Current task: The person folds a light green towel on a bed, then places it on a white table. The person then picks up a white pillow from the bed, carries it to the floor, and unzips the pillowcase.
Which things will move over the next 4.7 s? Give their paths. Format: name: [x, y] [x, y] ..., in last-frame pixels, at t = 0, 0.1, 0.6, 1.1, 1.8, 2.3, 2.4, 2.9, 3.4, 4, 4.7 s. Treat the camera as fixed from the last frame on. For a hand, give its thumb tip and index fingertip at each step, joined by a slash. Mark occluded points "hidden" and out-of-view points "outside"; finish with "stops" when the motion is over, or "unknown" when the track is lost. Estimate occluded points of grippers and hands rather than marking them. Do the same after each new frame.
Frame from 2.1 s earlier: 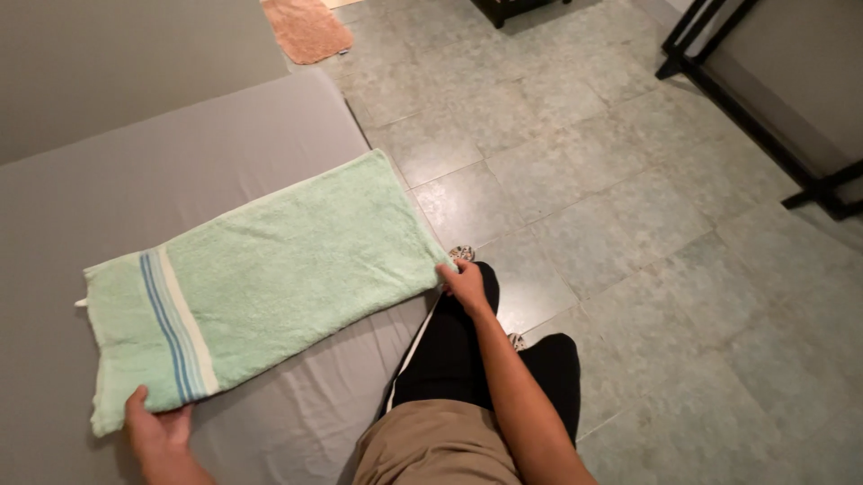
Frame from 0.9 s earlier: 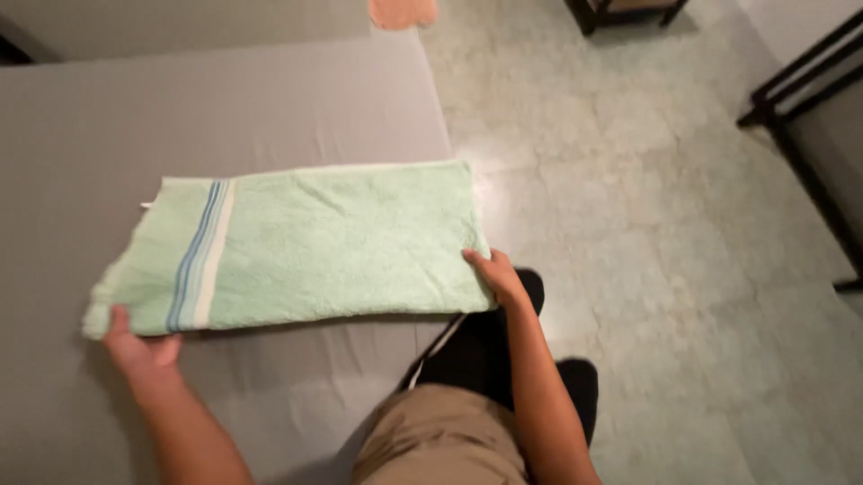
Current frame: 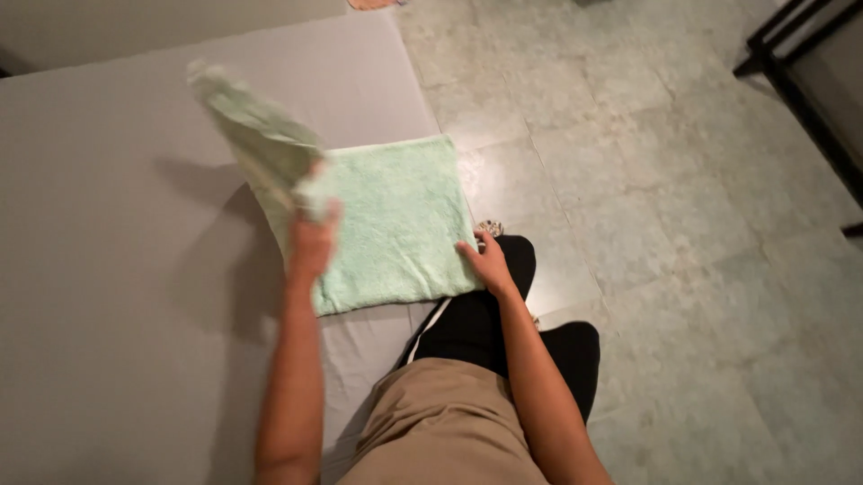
light green towel with blue and white stripes: [357, 220] [368, 217] [380, 223] [380, 227] [373, 224] [377, 226] [381, 226] [382, 230] [387, 211] stops
left hand: [348, 192]/[324, 170] [407, 232]/[405, 203] [441, 291]/[443, 242] [456, 296]/[459, 248] [459, 270]/[448, 240] [462, 293]/[466, 258] [460, 293]/[466, 264] [474, 293]/[472, 270] [416, 215]/[402, 191] [366, 169]/[348, 145] [341, 179]/[313, 152]
right hand: [457, 242]/[468, 234] [460, 242]/[470, 234] [474, 232]/[475, 238] [481, 234]/[467, 243] [425, 191]/[448, 190] [443, 188]/[450, 186] [449, 191]/[456, 192] [451, 197]/[458, 209] [454, 181]/[473, 156] [391, 157]/[403, 131] [409, 161]/[430, 134]

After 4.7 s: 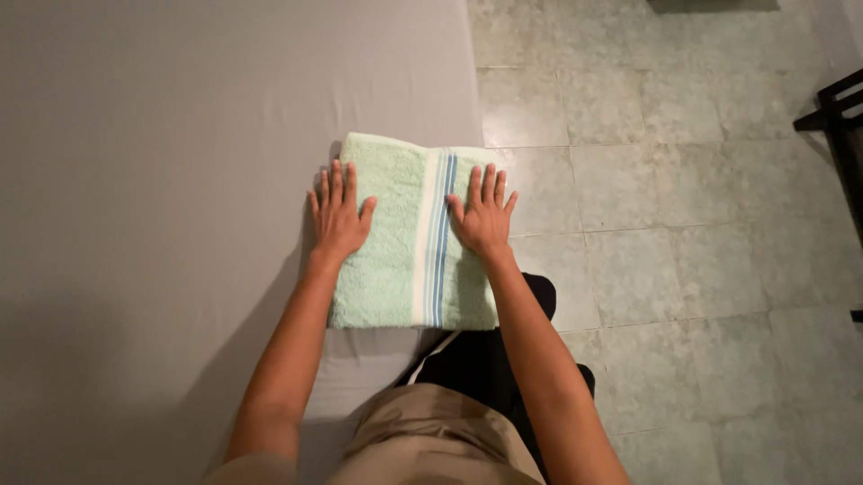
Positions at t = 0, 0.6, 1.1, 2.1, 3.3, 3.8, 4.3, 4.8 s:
light green towel with blue and white stripes: [415, 236] [415, 236] [415, 236] [412, 248] [421, 251] stops
left hand: [373, 200]/[350, 167] [362, 243]/[341, 211] [400, 279]/[389, 247] [363, 264]/[339, 254] [366, 205]/[342, 183] [353, 198]/[338, 178] [359, 204]/[346, 179] [417, 212]/[405, 183]
right hand: [447, 197]/[475, 170] [437, 245]/[465, 215] [428, 258]/[458, 230] [451, 273]/[478, 274] [415, 247]/[427, 220] [369, 183]/[385, 143] [418, 220]/[429, 189] [453, 265]/[471, 236]

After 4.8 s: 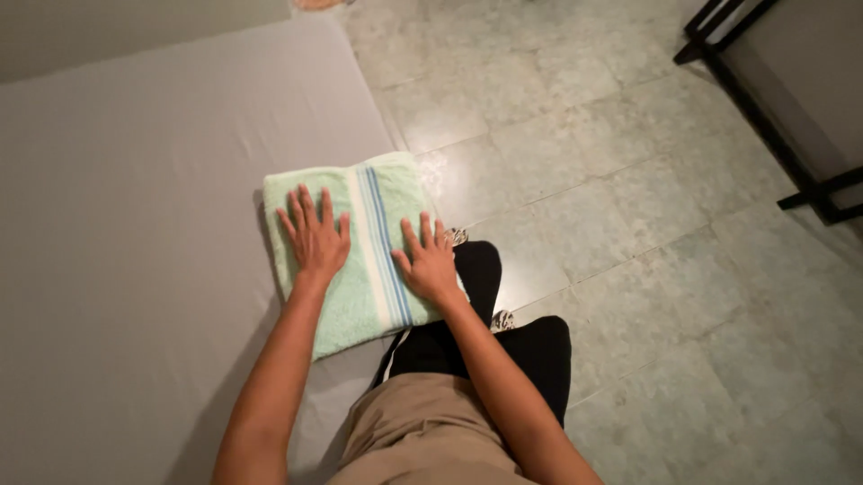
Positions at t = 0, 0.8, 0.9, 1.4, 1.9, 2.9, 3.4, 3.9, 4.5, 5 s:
light green towel with blue and white stripes: [367, 252] [367, 252] [367, 252] [365, 267] [378, 279] [391, 298] [386, 297] [437, 296] [486, 237] [560, 201]
left hand: [345, 216]/[324, 191] [308, 249]/[268, 240] [297, 251]/[268, 251] [303, 247]/[290, 240] [314, 266]/[304, 266] [330, 271]/[303, 281] [330, 268]/[310, 278] [381, 261]/[373, 259] [441, 223]/[448, 226] [544, 189]/[551, 192]
right hand: [391, 253]/[401, 221] [406, 246]/[427, 221] [417, 236]/[441, 223] [421, 236]/[430, 237] [423, 264]/[438, 254] [456, 276]/[476, 251] [432, 242]/[448, 248] [511, 244]/[522, 239] [574, 198]/[571, 202] [632, 198]/[597, 210]

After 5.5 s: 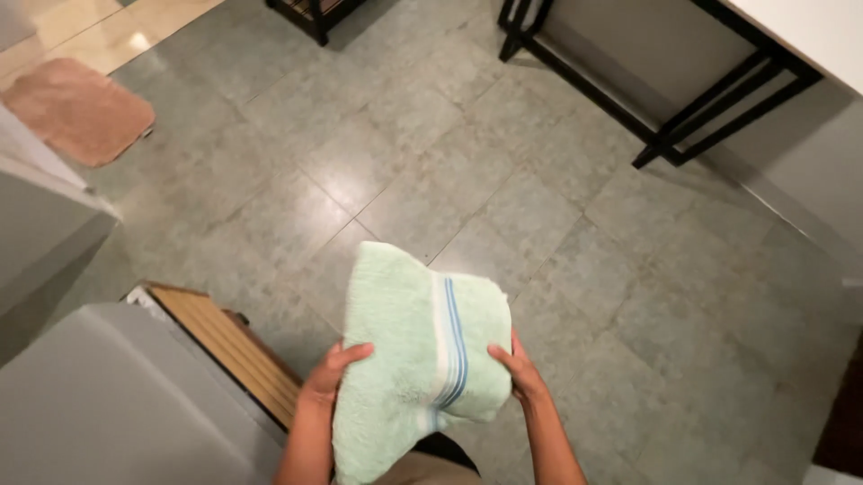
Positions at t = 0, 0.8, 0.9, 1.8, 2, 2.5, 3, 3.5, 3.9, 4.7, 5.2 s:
light green towel with blue and white stripes: [418, 350] [431, 156] [435, 139] [499, 22] [509, 4] outside outside outside outside outside outside
left hand: [366, 352]/[380, 335] [379, 144]/[374, 125] [382, 129]/[376, 115] outside outside outside outside outside outside outside outside
right hand: [491, 351]/[494, 324] [500, 162]/[512, 157] [499, 142]/[513, 136] [549, 20]/[555, 31] [553, 5]/[561, 26] outside outside outside outside outside outside

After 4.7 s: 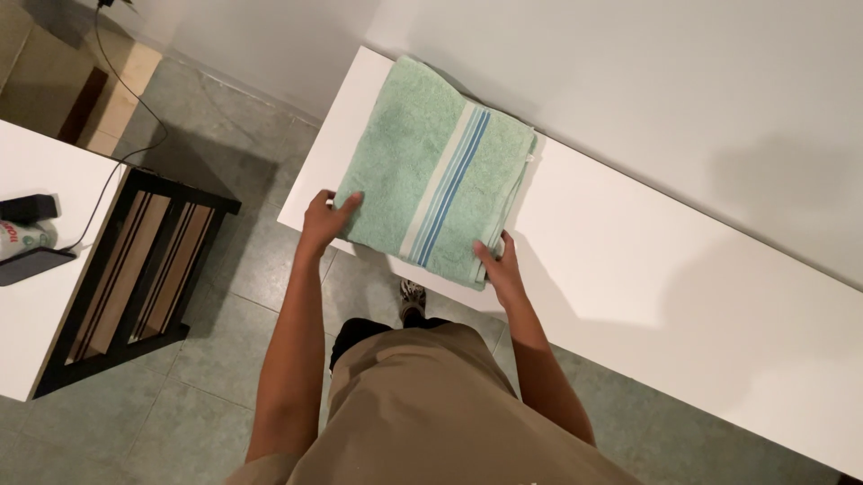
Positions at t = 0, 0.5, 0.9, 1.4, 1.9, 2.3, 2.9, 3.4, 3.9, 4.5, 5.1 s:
light green towel with blue and white stripes: [434, 175] [420, 174] [417, 175] [417, 175] [417, 175] [417, 175] [417, 175] [417, 175] [417, 175] [417, 175] hidden
left hand: [360, 194]/[340, 198] [348, 211]/[319, 200] [392, 188]/[382, 157] [388, 192]/[359, 158] [364, 194]/[316, 180] [327, 220]/[310, 222] [320, 261]/[307, 260] [355, 360]/[310, 359] [415, 469]/outside outside outside
right hand: [472, 236]/[500, 226] [452, 255]/[492, 225] [407, 204]/[424, 172] [404, 207]/[423, 177] [402, 208]/[418, 180] [405, 210]/[422, 183] [410, 228]/[419, 198] [380, 334]/[362, 310] [417, 420]/[393, 408] outside outside

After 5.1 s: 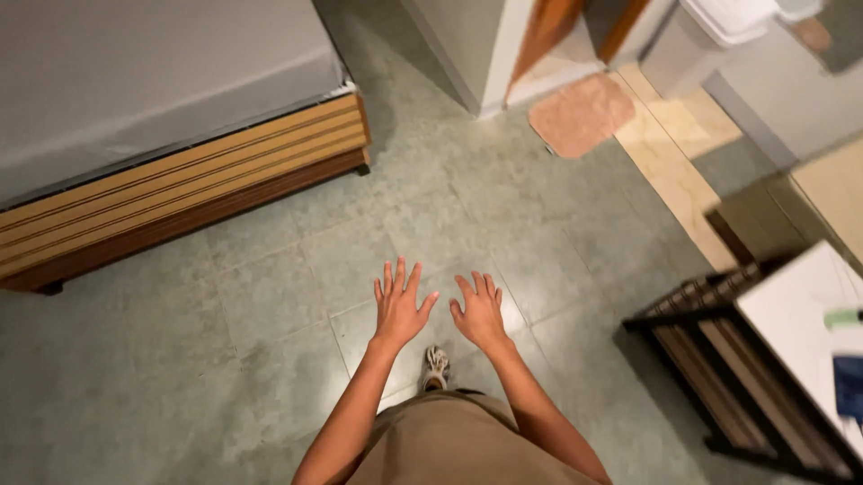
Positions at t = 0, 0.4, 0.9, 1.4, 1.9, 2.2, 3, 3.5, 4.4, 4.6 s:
left hand: [436, 296]/[419, 265] [435, 226]/[417, 203] [391, 155]/[377, 132] [369, 90]/[359, 68] [425, 13]/outside outside outside outside outside outside
right hand: [454, 303]/[457, 278] [451, 245]/[452, 224] [412, 173]/[416, 156] [388, 114]/[396, 98] [436, 32]/[440, 16] [455, 4]/outside outside outside outside outside

